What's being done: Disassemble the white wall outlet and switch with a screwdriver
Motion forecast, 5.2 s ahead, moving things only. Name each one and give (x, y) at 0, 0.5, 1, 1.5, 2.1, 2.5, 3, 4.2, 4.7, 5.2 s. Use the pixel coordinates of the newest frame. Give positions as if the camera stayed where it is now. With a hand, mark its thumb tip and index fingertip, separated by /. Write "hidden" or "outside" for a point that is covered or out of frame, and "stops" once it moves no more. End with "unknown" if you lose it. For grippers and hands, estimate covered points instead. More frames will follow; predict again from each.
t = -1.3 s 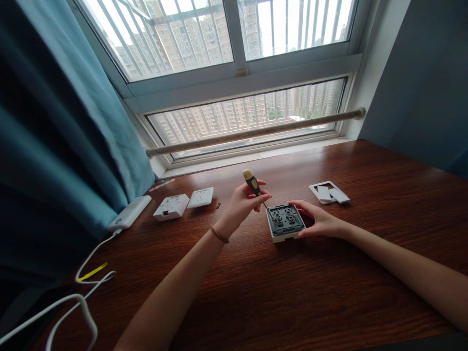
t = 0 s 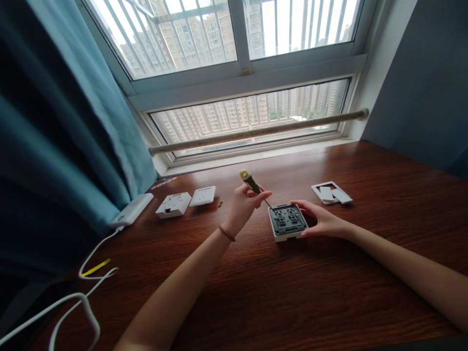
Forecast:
yellow and gray screwdriver: (255, 188) (252, 203) (257, 204) (259, 204) (259, 204) (254, 200) (301, 187) (331, 189) (334, 190) (329, 192)
left hand: (271, 193)/(264, 194) (258, 191)/(254, 205) (265, 195)/(260, 208) (266, 197)/(262, 209) (268, 199)/(268, 209) (258, 191)/(265, 202) (253, 241)/(250, 223) (225, 205)/(222, 207) (260, 237)/(259, 226) (210, 212)/(202, 214)
right hand: (303, 237)/(290, 203) (290, 220)/(286, 210) (274, 217)/(275, 219) (274, 215)/(274, 219) (276, 209)/(276, 212) (275, 211)/(276, 211) (299, 198)/(293, 193) (327, 190)/(325, 192) (322, 198)/(320, 193) (319, 201)/(317, 197)

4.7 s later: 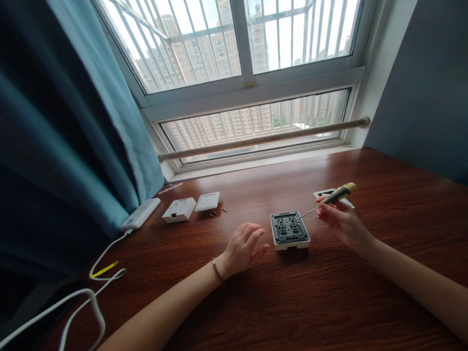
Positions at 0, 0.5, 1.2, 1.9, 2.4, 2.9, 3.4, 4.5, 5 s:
yellow and gray screwdriver: (333, 197) (328, 199) (326, 201) (325, 200) (327, 199) (322, 166) (311, 186) (306, 191) (300, 194)
left hand: (261, 243)/(260, 231) (213, 217)/(205, 219) (230, 217)/(227, 208) (242, 226)/(240, 217) (235, 220)/(233, 209) (277, 248)/(268, 207) (283, 248)/(280, 213) (282, 247)/(283, 217) (282, 247)/(284, 217)
right hand: (321, 205)/(320, 200) (318, 208)/(317, 203) (315, 211)/(315, 207) (317, 209)/(315, 206) (319, 207)/(317, 204) (316, 174)/(318, 164) (302, 184)/(311, 178) (299, 191)/(305, 182) (300, 200)/(291, 176)

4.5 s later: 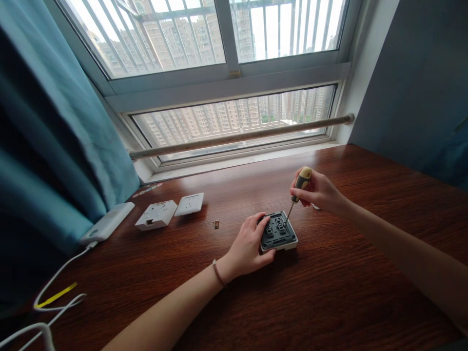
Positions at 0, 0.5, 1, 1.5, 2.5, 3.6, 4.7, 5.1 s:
yellow and gray screwdriver: (298, 191) (292, 195) (294, 194) (299, 194) (293, 197) (291, 202) (298, 197) (293, 195)
right hand: (290, 192)/(296, 182) (292, 201)/(282, 176) (291, 194)/(295, 173) (288, 190)/(307, 179) (297, 190)/(286, 169) (293, 195)/(292, 183) (291, 187)/(310, 180) (297, 184)/(297, 173)

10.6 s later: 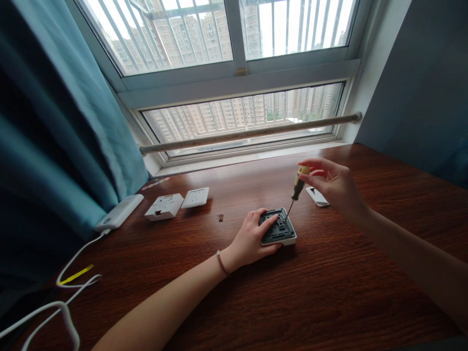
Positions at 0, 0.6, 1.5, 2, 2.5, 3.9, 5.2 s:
right hand: (300, 175)/(299, 164) (303, 173)/(296, 159) (301, 175)/(297, 162) (300, 176)/(296, 163) (301, 177)/(296, 164) (303, 175)/(298, 161) (292, 185)/(301, 166)

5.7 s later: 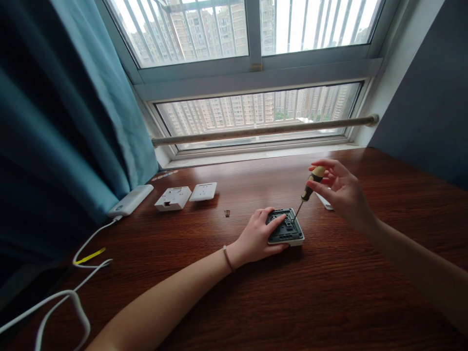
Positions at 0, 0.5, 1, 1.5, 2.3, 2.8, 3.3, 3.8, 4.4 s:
yellow and gray screwdriver: (309, 190) (309, 190) (307, 188) (307, 185) (318, 241) (316, 246) stops
left hand: (287, 248)/(287, 217) (287, 248)/(287, 217) (287, 248)/(286, 217) (287, 248)/(286, 217) (291, 222)/(295, 216) (294, 223)/(297, 221) stops
right hand: (309, 183)/(313, 166) (311, 183)/(313, 166) (311, 184)/(311, 166) (308, 184)/(312, 159) (301, 225)/(305, 222) (295, 232)/(301, 224) stops

